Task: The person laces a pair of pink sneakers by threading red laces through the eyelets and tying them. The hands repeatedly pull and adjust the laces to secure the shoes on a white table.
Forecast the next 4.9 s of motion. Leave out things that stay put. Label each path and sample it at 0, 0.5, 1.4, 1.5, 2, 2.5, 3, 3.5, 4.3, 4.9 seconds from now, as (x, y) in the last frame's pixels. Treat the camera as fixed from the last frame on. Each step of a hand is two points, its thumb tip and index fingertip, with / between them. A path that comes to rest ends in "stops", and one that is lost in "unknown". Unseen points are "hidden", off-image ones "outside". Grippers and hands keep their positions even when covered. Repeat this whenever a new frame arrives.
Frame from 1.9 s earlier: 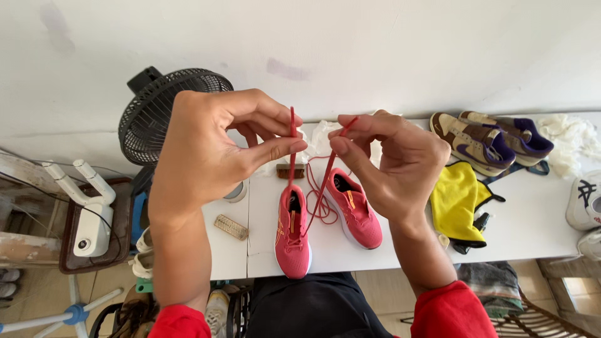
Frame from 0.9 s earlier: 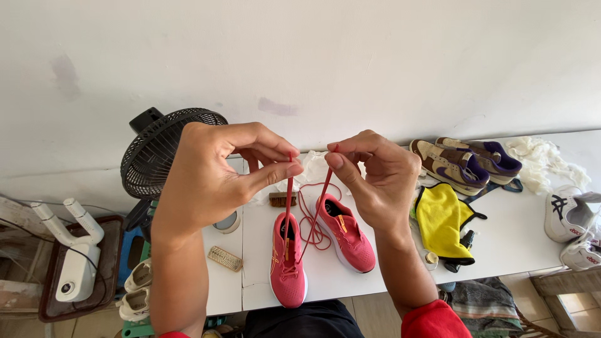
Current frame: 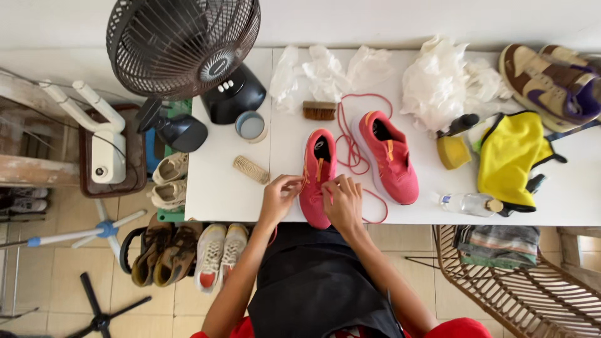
pink sneaker: (318, 178) (317, 176) (312, 170) (313, 169) (310, 169) (309, 168) (310, 162) (312, 151) (312, 151) (316, 155)
red shoelace: (317, 188) (313, 185) (308, 179) (307, 184) (307, 186) (308, 188) (300, 189) (314, 185) (309, 181) (316, 182)
left hand: (304, 185)/(304, 178) (310, 182)/(306, 177) (273, 227)/(278, 232) (300, 191)/(306, 182) (293, 206)/(285, 216) (306, 182)/(295, 178) (302, 186)/(297, 194) (321, 199)/(320, 197) (297, 197)/(294, 189) (321, 179)/(319, 181)
right hand: (323, 188)/(325, 188) (316, 182)/(318, 181) (311, 195)/(318, 176) (314, 195)/(318, 175) (314, 195)/(313, 175) (315, 175)/(313, 175) (303, 189)/(302, 181) (317, 196)/(313, 198) (317, 184)/(314, 184) (328, 179)/(325, 174)

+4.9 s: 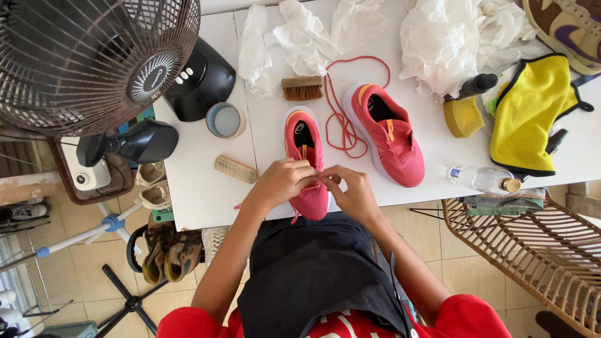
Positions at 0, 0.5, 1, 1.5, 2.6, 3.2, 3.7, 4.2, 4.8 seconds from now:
red shoelace: (311, 184) (312, 177) (313, 175) (314, 176) (315, 181) (307, 180) (311, 171) (308, 173) (327, 250)
left hand: (316, 179)/(314, 180) (303, 158)/(309, 165) (313, 162)/(313, 164) (316, 169)/(313, 169) (299, 185)/(296, 182) (288, 192)/(304, 168) (304, 163)/(292, 146) (281, 179)/(281, 186) (250, 222)/(268, 246)
right hand: (323, 180)/(319, 176) (329, 147)/(320, 156) (326, 171)/(325, 159) (322, 169)/(320, 167) (346, 188)/(355, 170) (328, 176)/(330, 173) (320, 165)/(326, 165) (331, 165)/(332, 171) (378, 213)/(359, 209)

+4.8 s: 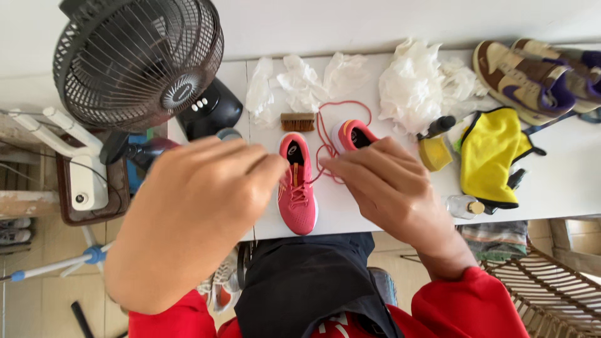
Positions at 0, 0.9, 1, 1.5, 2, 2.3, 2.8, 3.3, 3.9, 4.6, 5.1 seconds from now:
red shoelace: (300, 191) (308, 212) (306, 211) (296, 224) (296, 192) (298, 193) (298, 196) (297, 197) (298, 193) (294, 198) (293, 197)
left hand: (245, 173)/(257, 187) (323, 97)/(306, 63) (326, 102)/(312, 75) (260, 257)/(263, 251) (286, 199)/(296, 163) (293, 210)/(293, 185) (289, 215)/(285, 194) (293, 216)/(289, 191) (296, 211)/(289, 189) (287, 192)/(279, 193) (286, 192)/(279, 194)
right hand: (338, 166)/(323, 159) (345, 61)/(351, 48) (348, 63)/(356, 53) (346, 128)/(348, 121) (308, 205)/(307, 195) (301, 202)/(301, 187) (307, 207)/(307, 183) (301, 196)/(302, 191) (305, 195)/(309, 192) stops

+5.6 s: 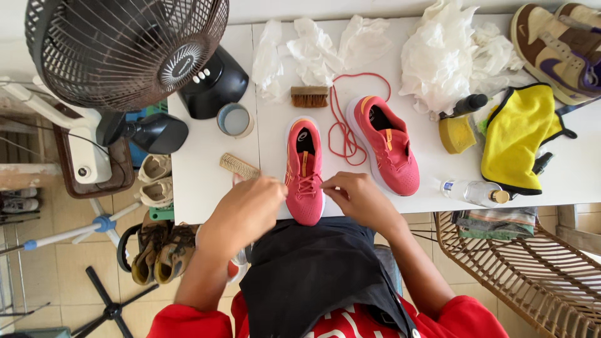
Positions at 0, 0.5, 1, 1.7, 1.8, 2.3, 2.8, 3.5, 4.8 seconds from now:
red shoelace: (306, 186) (326, 235) (334, 265) (337, 299) (333, 297) (305, 220) (304, 185) (310, 182) (309, 183)
left hand: (274, 204)/(271, 214) (226, 178)/(243, 228) (347, 158)/(315, 102) (398, 194)/(369, 151) (400, 190)/(371, 147) (230, 155)/(229, 144) (295, 202)/(306, 164) (299, 203)/(298, 175) (302, 207)/(305, 175)
right hand: (326, 191)/(323, 191) (383, 174)/(376, 171) (386, 112)/(402, 104) (431, 108)/(452, 99) (429, 103)/(445, 96) (361, 176)/(361, 166) (314, 190)/(314, 183) (313, 191)/(315, 191) (316, 184)/(317, 188)

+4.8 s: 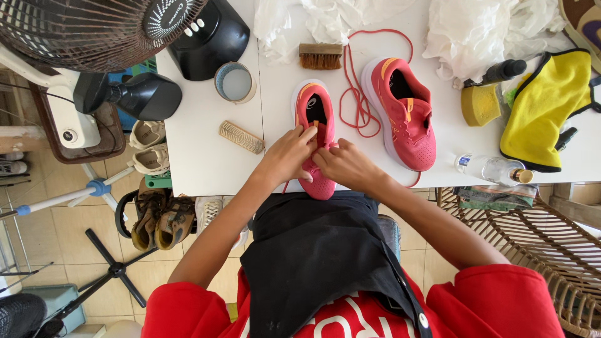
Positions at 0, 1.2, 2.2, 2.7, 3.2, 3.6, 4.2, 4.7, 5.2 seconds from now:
pink sneaker: (315, 139) (314, 144) (316, 145) (316, 145) (317, 154) stops
red shoelace: (316, 159) (319, 159) (319, 159) (317, 160) (328, 175) (375, 268) outside outside outside
left hand: (308, 183)/(311, 149) (330, 145)/(324, 141) (308, 156)/(301, 153) (307, 152)/(305, 156) (290, 200)/(303, 200) (279, 228)/(316, 283) unknown
right hand: (324, 160)/(325, 164) (335, 163)/(337, 162) (331, 148)/(337, 150) (330, 150)/(333, 154) (360, 181)/(355, 181) (449, 205)/(434, 205) (575, 125)/outside outside outside

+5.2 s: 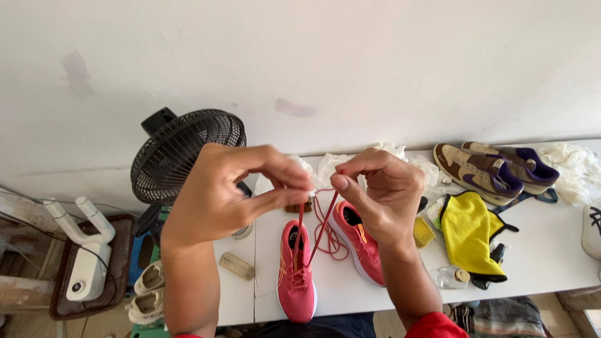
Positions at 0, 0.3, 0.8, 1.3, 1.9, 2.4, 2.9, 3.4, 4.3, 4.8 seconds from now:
pink sneaker: (297, 271) (297, 271) (297, 266) (297, 263) (301, 265) stops
red shoelace: (302, 255) (298, 273) (298, 278) (296, 276) (300, 281) (301, 279) (301, 281) (306, 275) stops
left hand: (306, 208)/(304, 190) (247, 267)/(252, 264) (293, 277)/(291, 276) (301, 289)/(297, 259) (299, 292)/(297, 284) (294, 287)/(291, 285) (303, 295)/(301, 266) (304, 289)/(300, 266) (314, 263)/(302, 259) (297, 261)/(287, 260)
right hand: (333, 178)/(341, 174) (338, 272)/(336, 266) (303, 281)/(301, 267) (299, 282)/(303, 280) (314, 295)/(311, 282) (311, 292)/(303, 274) (309, 278)/(308, 280) (315, 276)/(315, 269) (318, 277)/(318, 279) (320, 265)/(320, 260)

